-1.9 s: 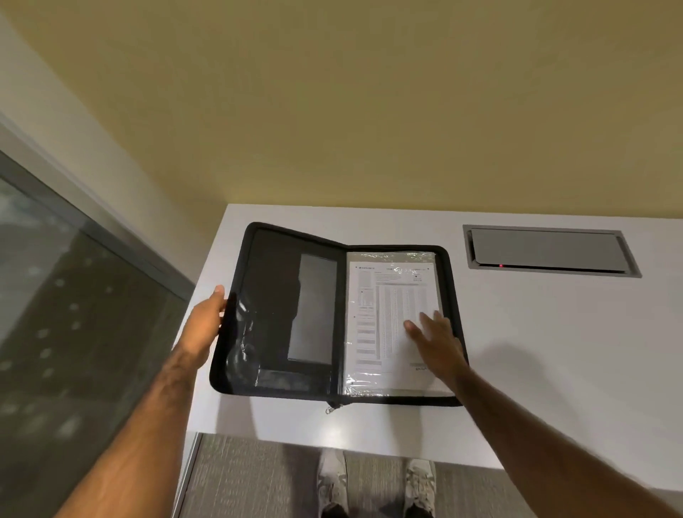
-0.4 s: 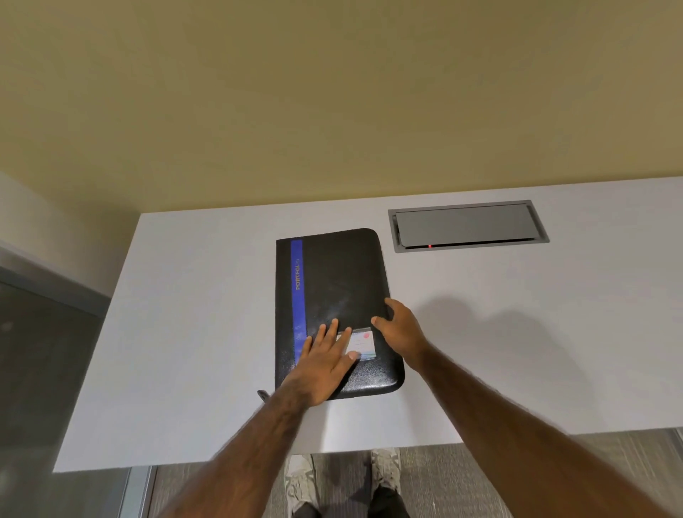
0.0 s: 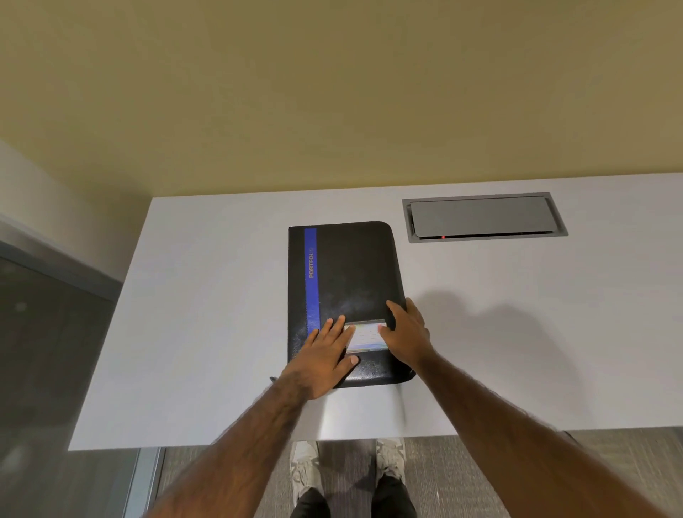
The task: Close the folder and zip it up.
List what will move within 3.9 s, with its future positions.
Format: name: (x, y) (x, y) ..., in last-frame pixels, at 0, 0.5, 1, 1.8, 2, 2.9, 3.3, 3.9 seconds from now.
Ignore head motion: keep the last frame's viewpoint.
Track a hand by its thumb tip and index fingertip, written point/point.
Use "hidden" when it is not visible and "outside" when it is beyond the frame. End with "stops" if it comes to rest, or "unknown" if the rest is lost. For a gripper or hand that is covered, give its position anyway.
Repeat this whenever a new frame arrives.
left hand: (353, 354)/(349, 323) (249, 398)/(268, 380) (277, 400)/(283, 401) (275, 391)/(273, 399) (274, 391)/(270, 400) (265, 391)/(264, 380) (374, 360)/(398, 337) (395, 327)/(413, 322)
right hand: (382, 327)/(391, 302) (347, 367)/(350, 359) (280, 404)/(294, 403) (304, 392)/(310, 395) (327, 391)/(332, 392) (408, 373)/(410, 387) (409, 372)/(416, 384) (423, 368)/(428, 368)

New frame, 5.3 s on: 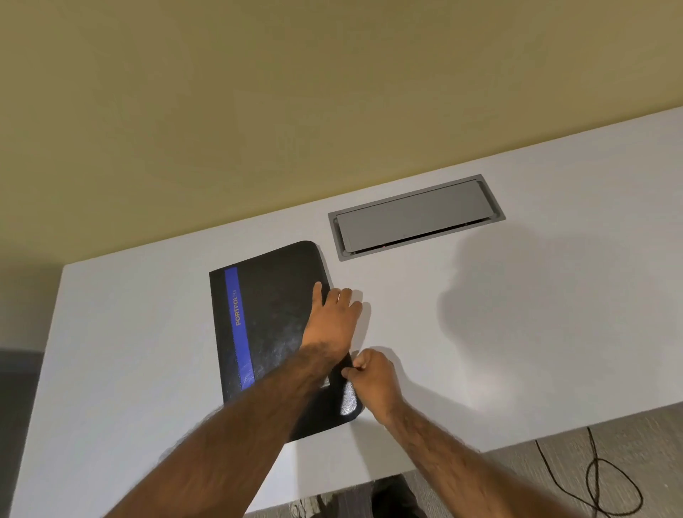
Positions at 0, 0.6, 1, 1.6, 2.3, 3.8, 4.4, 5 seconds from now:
black zip portfolio folder with blue stripe: (283, 340) (282, 343) (281, 347) (286, 347) (287, 345) (290, 345) (284, 346) (282, 315)
left hand: (340, 323)/(354, 298) (309, 243)/(311, 236) (292, 241)/(287, 237) (288, 242)/(296, 241) (287, 235)/(293, 240) (213, 278)/(212, 268) (233, 382)/(237, 373) (230, 341)/(236, 337)
right hand: (346, 370)/(353, 374) (351, 363)/(351, 368) (353, 364)/(353, 368) (317, 256)/(322, 241) (306, 255)/(314, 248) (324, 258)/(328, 263) (341, 353)/(341, 344) (346, 321)/(340, 317)

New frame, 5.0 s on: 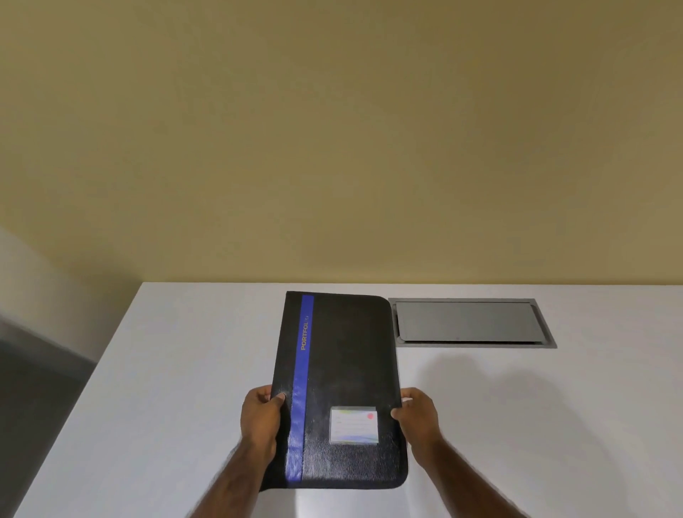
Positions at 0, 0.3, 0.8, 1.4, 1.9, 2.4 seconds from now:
black zip portfolio folder with blue stripe: (337, 387) (336, 365) (338, 358) stops
left hand: (282, 399)/(290, 398) (282, 375)/(287, 372) (283, 370)/(288, 369) (286, 376)/(290, 369) (298, 380)/(292, 362) (318, 383)/(305, 353)
right hand: (397, 410)/(392, 405) (392, 380)/(389, 384) (394, 370)/(392, 370) (390, 373)/(390, 371) (389, 369)/(389, 371) (349, 393)/(368, 357)

